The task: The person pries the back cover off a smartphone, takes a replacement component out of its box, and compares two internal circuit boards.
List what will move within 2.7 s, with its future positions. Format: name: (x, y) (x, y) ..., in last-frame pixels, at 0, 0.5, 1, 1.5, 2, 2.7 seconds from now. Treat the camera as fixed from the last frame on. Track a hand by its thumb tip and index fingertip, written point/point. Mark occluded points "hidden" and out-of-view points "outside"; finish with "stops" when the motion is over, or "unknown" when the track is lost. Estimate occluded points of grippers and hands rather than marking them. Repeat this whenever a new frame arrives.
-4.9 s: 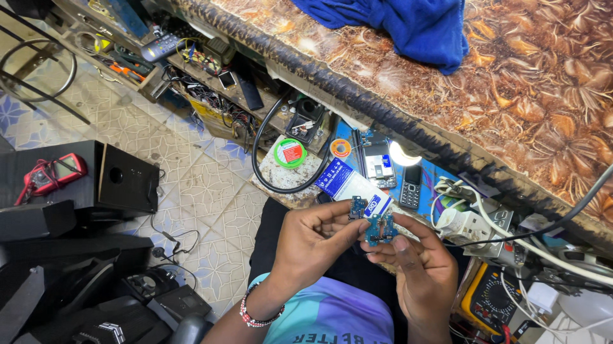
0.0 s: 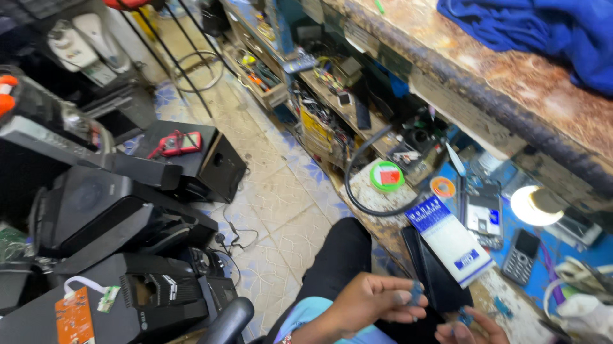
narrow blue circuit board: (465, 316) (432, 310) (432, 312) (434, 312) (435, 313) (491, 330)
left hand: (409, 296)/(421, 288) (411, 305)/(424, 288) (415, 310)/(424, 285) (410, 298)/(424, 288) (406, 287)/(424, 285) (413, 301)/(421, 284)
right hand: (459, 328)/(464, 309) (436, 325)/(443, 313) (436, 326)/(443, 311) (442, 326)/(446, 309) (442, 327)/(448, 312) outside/(498, 336)

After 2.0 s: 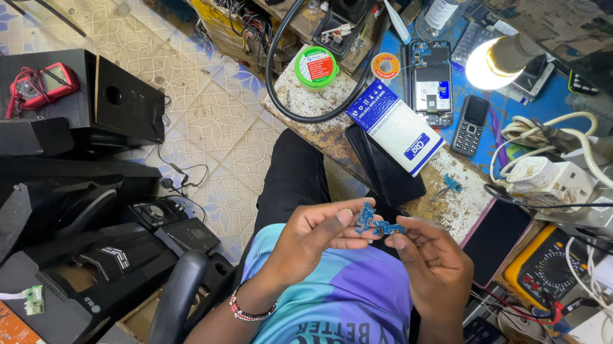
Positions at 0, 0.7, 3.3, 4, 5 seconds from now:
small blue circuit board: (365, 218) (366, 211) (285, 171) (360, 207) (364, 209)
narrow blue circuit board: (388, 228) (442, 215) hidden (442, 212) (442, 212)
small teal circuit board: (452, 183) (452, 183) hidden (385, 216) (386, 216)
left hand: (351, 215)/(372, 200) (363, 223)/(370, 197) (281, 188)/(294, 157) (348, 217)/(366, 192) (348, 223)/(368, 193)
right hand: (396, 237)/(401, 220) (448, 225)/(450, 217) (439, 194)/(436, 192) (390, 227)/(398, 203) (382, 240)/(401, 202)

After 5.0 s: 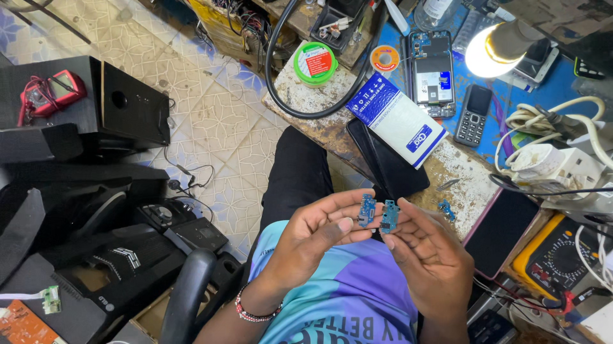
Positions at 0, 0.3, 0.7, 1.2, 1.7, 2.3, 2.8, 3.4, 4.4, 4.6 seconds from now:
left hand: (351, 225)/(371, 193) (358, 228)/(372, 194) (363, 227)/(378, 196) (364, 228)/(378, 197) stops

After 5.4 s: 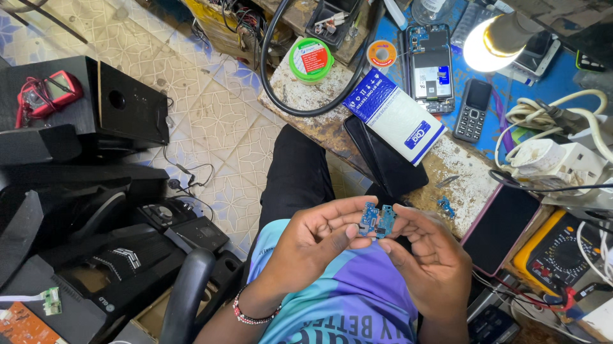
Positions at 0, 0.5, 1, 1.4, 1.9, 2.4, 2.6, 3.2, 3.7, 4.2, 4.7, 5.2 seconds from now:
small blue circuit board: (369, 219) (368, 220) (369, 219) (369, 219) (369, 219) (369, 220) (368, 220) (367, 220) (367, 219) (378, 215) (391, 215) (391, 212)
small teal circuit board: (386, 221) (386, 221) (386, 221) (386, 220) (386, 220) (385, 222) (385, 222) (383, 222) (381, 222) (385, 225) (398, 225) (398, 222)
left hand: (359, 231)/(376, 200) (358, 231)/(376, 202) (358, 230)/(377, 201) (358, 229)/(376, 201) (358, 230)/(377, 201) (360, 231)/(376, 202) (359, 232)/(375, 202) (358, 233)/(374, 203) (364, 237)/(375, 203) (385, 226)/(388, 210) (397, 226)/(399, 213) (398, 225)/(401, 210)
right hand: (384, 244)/(401, 208) (384, 245)/(401, 209) (384, 245)/(402, 208) (384, 245)/(401, 208) (384, 244)/(401, 208) (383, 244)/(400, 209) (383, 245)/(399, 208) (381, 245)/(398, 209) (380, 246)/(395, 209) (386, 242)/(396, 212) (456, 220)/(465, 207) (464, 226)/(459, 223)

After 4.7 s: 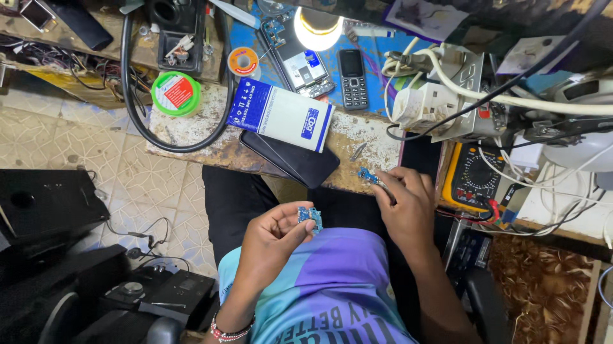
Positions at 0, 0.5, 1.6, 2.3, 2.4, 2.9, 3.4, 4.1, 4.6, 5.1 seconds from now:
small blue circuit board: (306, 214) (300, 214) (280, 239) (278, 238) (278, 238) (279, 235) (401, 180) hidden hidden (421, 152)
narrow blue circuit board: (369, 176) (365, 189) (329, 235) (329, 235) (329, 235) (330, 233) (443, 181) (443, 149) (434, 149) (434, 155)
small teal circuit board: (315, 221) (311, 220) (307, 241) (306, 240) (306, 240) (306, 238) (405, 187) (415, 170) (423, 158) (424, 164)
left hand: (312, 223)/(314, 208) (309, 223)/(310, 207) (291, 252)/(290, 227) (289, 251)/(289, 226) (289, 251)/(289, 226) (292, 247)/(290, 223) (404, 191)/(402, 175) (427, 153)/(424, 151) (427, 154)/(422, 149) (354, 317)/(387, 301)
right hand: (375, 187)/(376, 173) (375, 195)/(371, 192) (343, 242)/(342, 222) (340, 243)/(340, 226) (338, 244)/(339, 227) (340, 241)/(341, 224) (446, 191)/(454, 179) (453, 155)/(461, 145) (444, 161)/(453, 148) (359, 189)/(355, 182)

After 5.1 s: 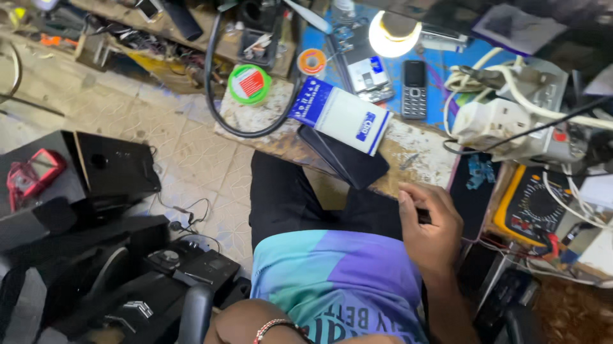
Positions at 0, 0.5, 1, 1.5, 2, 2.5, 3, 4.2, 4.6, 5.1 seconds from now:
blue and white replacement part box: (340, 116) (336, 119) (444, 213) (563, 195) stops
black smartphone screen panel: (349, 160) (349, 160) (349, 160) (349, 160) (344, 146) (352, 140) (317, 167) (322, 190) (324, 187) (321, 193)
left hand: (394, 300)/(427, 297) outside (310, 268)/(325, 285) (311, 240)/(328, 260) (303, 224)/(320, 219) (298, 216)/(313, 210) (325, 173)/(305, 154) (328, 221)/(301, 175) (334, 219)/(305, 181) (333, 213)/(309, 182)
right hand: (406, 193)/(402, 186) (343, 156)/(361, 108) (487, 232)/(480, 221) outside (337, 182)/(366, 136) (348, 170)/(371, 137) (317, 214)/(338, 173) (355, 176)/(344, 170) (344, 179)/(331, 169) (341, 183)/(328, 171)

